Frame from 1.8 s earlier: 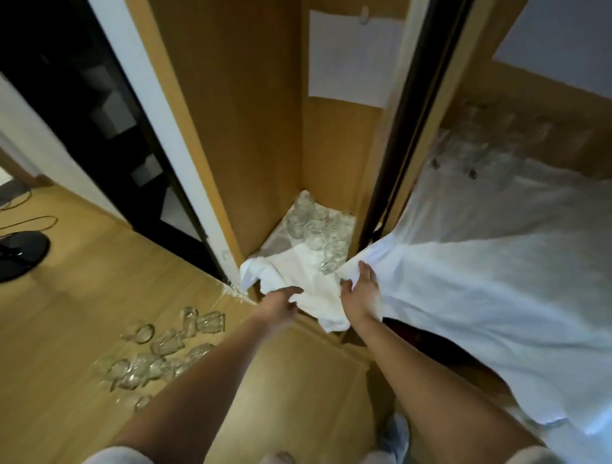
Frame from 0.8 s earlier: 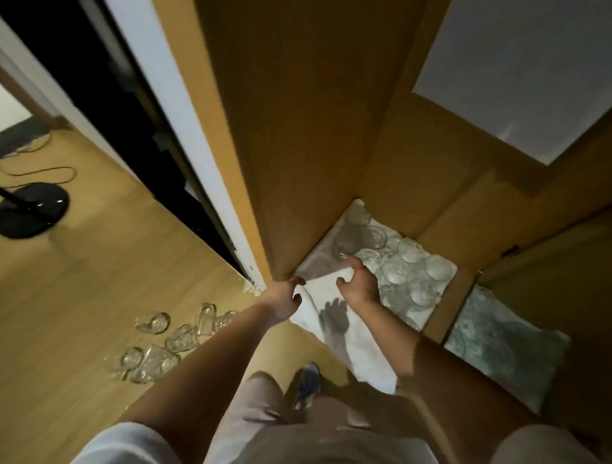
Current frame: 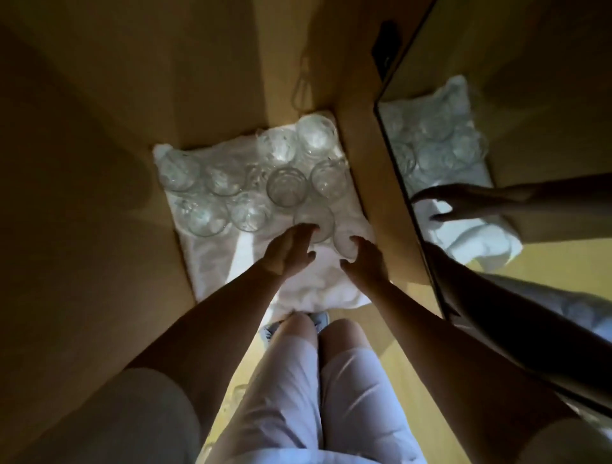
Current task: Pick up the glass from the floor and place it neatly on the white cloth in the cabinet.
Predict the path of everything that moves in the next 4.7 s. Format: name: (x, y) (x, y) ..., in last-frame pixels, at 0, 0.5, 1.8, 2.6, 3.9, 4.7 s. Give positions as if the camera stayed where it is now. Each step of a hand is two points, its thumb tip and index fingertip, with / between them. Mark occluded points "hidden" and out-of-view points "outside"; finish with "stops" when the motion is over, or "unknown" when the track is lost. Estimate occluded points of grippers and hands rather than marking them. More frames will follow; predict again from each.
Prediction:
dimpled clear glass mug: (314, 221) (314, 224) outside outside outside outside
dimpled clear glass mug: (354, 238) (356, 241) outside outside outside outside
left hand: (313, 253)/(314, 225) (314, 246)/(313, 240) outside outside outside outside
right hand: (342, 260)/(353, 235) (345, 257)/(344, 257) outside outside outside outside

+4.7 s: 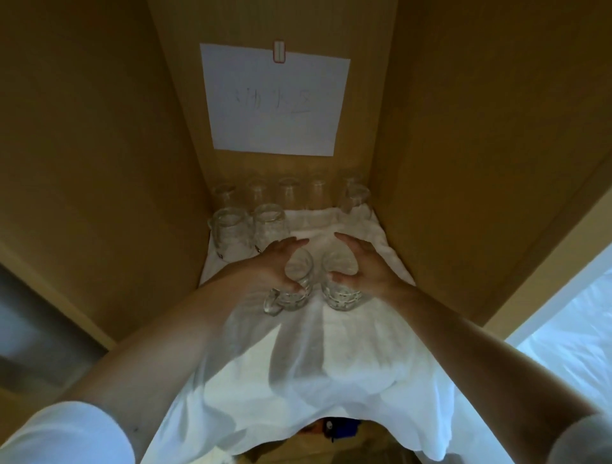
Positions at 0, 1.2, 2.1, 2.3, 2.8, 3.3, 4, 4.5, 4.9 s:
dimpled clear glass mug: (293, 281) (287, 278) (285, 299) (287, 294) (283, 289) (273, 277) (282, 276) (281, 271) (290, 253)
dimpled clear glass mug: (341, 280) (351, 270) (337, 280) (336, 281) (340, 274) (338, 275) (337, 274) (338, 276) (336, 257)
left hand: (303, 292)/(306, 237) (293, 305)/(273, 276) (291, 293)/(275, 252) (304, 297)/(274, 261) (299, 305)/(263, 260) (296, 287)/(249, 272) (301, 302)/(265, 270) (306, 300)/(278, 271) (312, 283)/(278, 257)
right hand: (326, 272)/(338, 232) (331, 298)/(364, 268) (319, 278)/(340, 232) (324, 286)/(345, 245) (326, 299)/(351, 267) (320, 293)/(350, 269) (322, 292)/(357, 269) (322, 293)/(352, 270) (326, 274)/(347, 252)

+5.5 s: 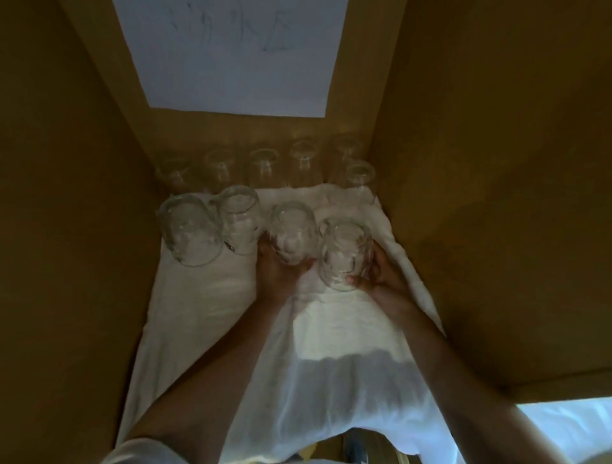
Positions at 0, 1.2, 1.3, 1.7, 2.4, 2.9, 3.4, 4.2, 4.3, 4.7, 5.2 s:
dimpled clear glass mug: (293, 232) (301, 221) (302, 220) (304, 221) (305, 222) (305, 222) (305, 222) (305, 222) hidden hidden hidden
dimpled clear glass mug: (345, 254) (350, 264) (349, 268) (338, 278) (190, 303) (181, 280) (186, 277) (180, 302) (180, 302) hidden hidden
left hand: (319, 261)/(272, 231) (304, 251)/(285, 230) (307, 250)/(285, 226) (299, 258)/(270, 228) (184, 318)/(163, 292) (204, 307)/(148, 281) (212, 301)/(160, 281) outside outside outside outside
right hand: (344, 281)/(360, 241) (338, 291)/(364, 252) (341, 296)/(363, 255) (336, 306)/(352, 262) (199, 329)/(210, 283) (187, 303)/(194, 257) (208, 305)/(217, 269) outside outside outside outside

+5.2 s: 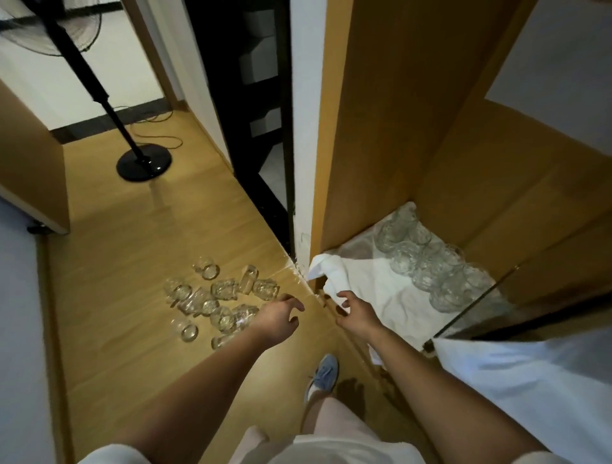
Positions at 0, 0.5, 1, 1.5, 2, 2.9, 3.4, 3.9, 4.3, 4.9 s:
dimpled clear glass mug: (405, 258) (405, 258) (405, 258) (405, 258) (406, 257) (384, 255) (360, 260) (350, 351) outside outside
dimpled clear glass mug: (447, 295) (447, 295) (447, 295) (447, 295) (456, 291) (420, 298) (400, 296) (401, 431) outside outside
left hand: (296, 314)/(304, 305) (346, 238)/(354, 236) (387, 230)/(393, 232) (403, 256)/(416, 249) (406, 267)/(412, 262) (383, 260)/(383, 258) (363, 261)/(358, 259) (347, 355)/(352, 358) outside outside
right hand: (336, 316)/(338, 294) (383, 248)/(388, 235) (422, 250)/(440, 250) (432, 270)/(450, 270) (436, 286)/(447, 290) (411, 291)/(408, 294) (393, 293)/(382, 297) (394, 441)/(399, 435) outside outside

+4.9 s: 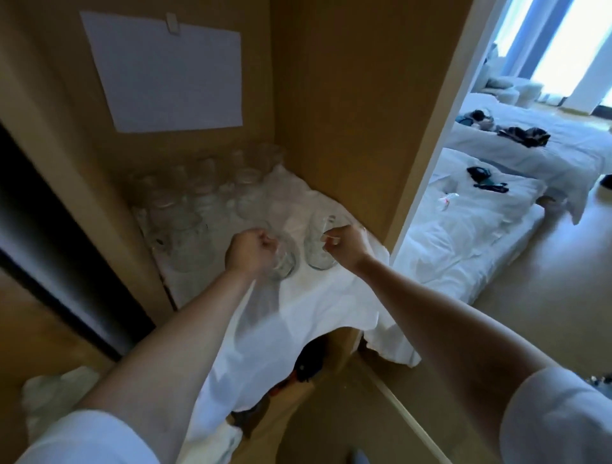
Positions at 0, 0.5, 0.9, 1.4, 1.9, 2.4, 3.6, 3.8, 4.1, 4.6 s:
dimpled clear glass mug: (277, 255) (279, 237) (265, 239) (246, 245) (249, 240) (249, 227) (234, 224) (232, 221) (228, 218) (230, 215)
dimpled clear glass mug: (324, 239) (303, 213) (299, 215) (296, 216) (294, 218) (292, 215) (295, 220) stops
left hand: (272, 246)/(273, 253) (266, 228)/(270, 228) (256, 242)/(245, 222) (248, 256)/(221, 232) (261, 255)/(246, 220) (266, 235)/(226, 201) (256, 233)/(209, 232) (255, 231)/(208, 229) (248, 230)/(204, 227) (253, 223)/(202, 230)
right hand: (335, 241)/(323, 239) (310, 218)/(304, 223) (299, 225)/(292, 196) (297, 242)/(308, 210) (289, 242)/(302, 216) (292, 241)/(305, 218) (297, 249)/(305, 221) stops

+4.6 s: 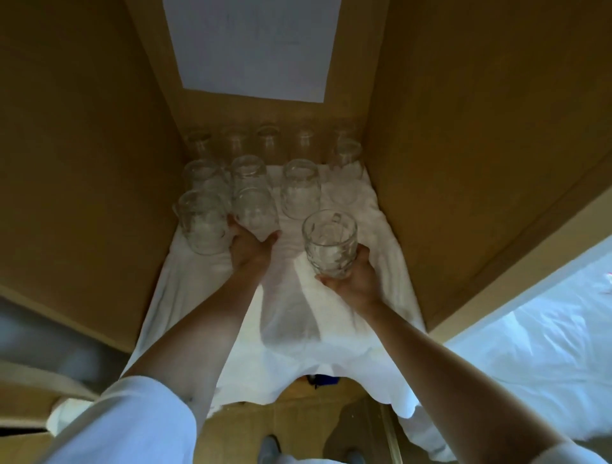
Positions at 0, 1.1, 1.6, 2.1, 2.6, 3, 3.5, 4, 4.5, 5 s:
dimpled clear glass mug: (331, 244) (292, 226) (312, 220) (299, 215) (300, 217) (307, 222) hidden hidden hidden hidden
left hand: (280, 228)/(225, 216) (296, 256)/(258, 198) (260, 236)/(239, 196) (267, 228)/(263, 185) (273, 234)/(259, 181) (235, 275)/(228, 236) outside outside outside (4, 366)/(22, 348)
right hand: (314, 279)/(346, 251) (329, 215)/(309, 228) (298, 214)/(331, 189) (278, 223)/(310, 196) (275, 223)/(308, 195) (253, 244)/(252, 221) outside/(83, 456) outside (21, 424)/(36, 403) (50, 346)/(66, 333)

